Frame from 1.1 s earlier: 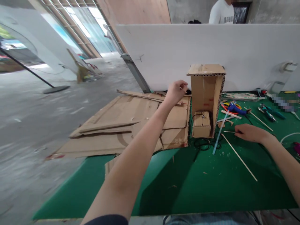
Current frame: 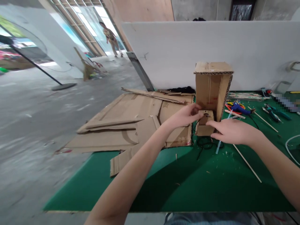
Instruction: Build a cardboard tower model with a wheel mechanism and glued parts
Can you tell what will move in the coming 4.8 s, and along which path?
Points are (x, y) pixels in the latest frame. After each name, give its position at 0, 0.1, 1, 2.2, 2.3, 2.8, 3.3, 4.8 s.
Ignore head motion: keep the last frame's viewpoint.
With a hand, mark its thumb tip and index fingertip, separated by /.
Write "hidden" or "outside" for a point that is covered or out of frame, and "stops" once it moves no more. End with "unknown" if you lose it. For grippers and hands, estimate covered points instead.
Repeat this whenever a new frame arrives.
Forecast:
black cord: (204, 142) (205, 142) hidden (214, 108) (214, 113) (211, 121) (211, 122) (213, 124)
left hand: (203, 115)/(201, 112) (202, 119)/(202, 118) (178, 96)/(196, 78) (178, 108)/(175, 112) (179, 109)/(178, 111) (216, 120)/(206, 125) (198, 129)/(189, 131) (212, 110)/(212, 117)
right hand: (212, 136)/(208, 129) (213, 135)/(209, 129) (214, 131)/(216, 125) (261, 99)/(261, 103) (255, 100)/(256, 104) (211, 121)/(214, 124) (223, 119)/(224, 122) (218, 109)/(217, 110)

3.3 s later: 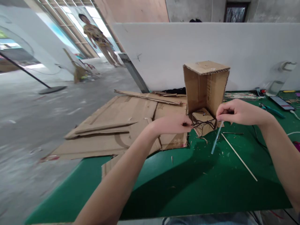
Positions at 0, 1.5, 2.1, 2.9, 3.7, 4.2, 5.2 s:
cardboard tower model: (206, 97) (206, 97) (206, 97) (209, 97) (206, 109) (206, 110) (206, 112)
black cord: (205, 123) (205, 125) (203, 125) (197, 116) (196, 139) (196, 142) (194, 144)
left hand: (192, 130)/(184, 133) (205, 110)/(206, 118) (206, 112)/(208, 111) (202, 77)/(201, 76) (209, 77)/(213, 81) (208, 75)/(211, 80) (208, 74)/(208, 77)
right hand: (217, 119)/(219, 122) (211, 109)/(210, 110) (209, 108)/(209, 113) (217, 69)/(215, 63) (222, 77)/(220, 73) (220, 78)/(217, 76) (218, 79)/(217, 73)

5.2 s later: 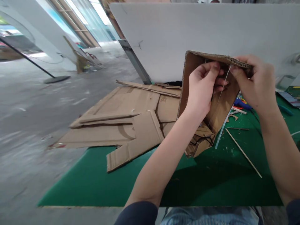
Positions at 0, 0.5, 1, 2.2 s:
cardboard tower model: (213, 105) (221, 86) stops
black cord: (202, 139) (210, 116) (213, 120) (217, 119)
left hand: (218, 62)/(218, 66) (223, 72)/(216, 69) stops
right hand: (230, 68)/(228, 62) (242, 75)/(230, 53) (245, 81)/(229, 61) (243, 81)/(227, 58)

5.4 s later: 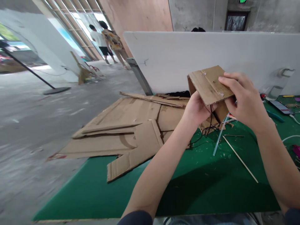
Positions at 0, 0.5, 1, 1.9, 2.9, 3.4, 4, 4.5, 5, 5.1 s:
cardboard tower model: (212, 99) (213, 100) (213, 100) (215, 138) (211, 152) stops
black cord: hidden hidden hidden (231, 138) (223, 135) (228, 137) (229, 143) (216, 145) (218, 142) (217, 142)
blue hot glue gun: (235, 112) (235, 112) (235, 112) (235, 112) (235, 112) (234, 111) (234, 110) (257, 88) (246, 93) (240, 95)
right hand: (228, 97)/(215, 80) (227, 97)/(215, 79) (229, 97)/(216, 79) (229, 91)/(226, 89) (210, 107)/(207, 103) (217, 108)/(216, 108) (237, 115)/(238, 111) (255, 98)/(262, 89) (238, 97)/(237, 100) (234, 101)/(232, 104)

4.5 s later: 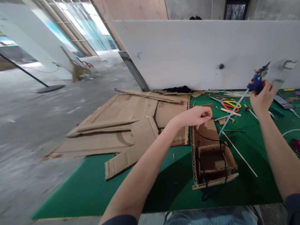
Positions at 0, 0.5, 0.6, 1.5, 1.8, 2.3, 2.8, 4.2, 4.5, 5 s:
blue hot glue gun: (258, 81) (247, 86) (240, 88) (233, 94) (232, 95) (232, 95) (233, 95) (237, 105) stops
left hand: (210, 120)/(210, 121) (208, 100)/(207, 101) (206, 98)/(205, 99) (203, 98)/(202, 97) (203, 98)/(203, 98) (202, 98)/(202, 98) (201, 98)/(201, 98) (203, 98)/(204, 100) (205, 99)/(205, 104) (206, 100)/(206, 106)
right hand: (256, 92)/(263, 82) (238, 91)/(237, 94) (234, 95)/(232, 99) (227, 101)/(233, 108) (226, 101)/(233, 109) (224, 103)/(233, 108) (225, 102)/(229, 106) (239, 109)/(241, 102) (235, 104)/(237, 97) (215, 108)/(211, 97)

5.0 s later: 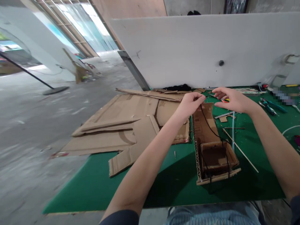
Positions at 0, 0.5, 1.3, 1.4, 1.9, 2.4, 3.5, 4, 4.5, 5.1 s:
right hand: (214, 105)/(211, 94) (214, 105)/(209, 95) (210, 102)/(208, 98) (210, 102)/(207, 98) (209, 100)/(207, 101) (209, 97)/(208, 102) (236, 74)/(238, 90) (230, 82)/(231, 90) (222, 88)/(223, 90) (226, 83)/(232, 95)

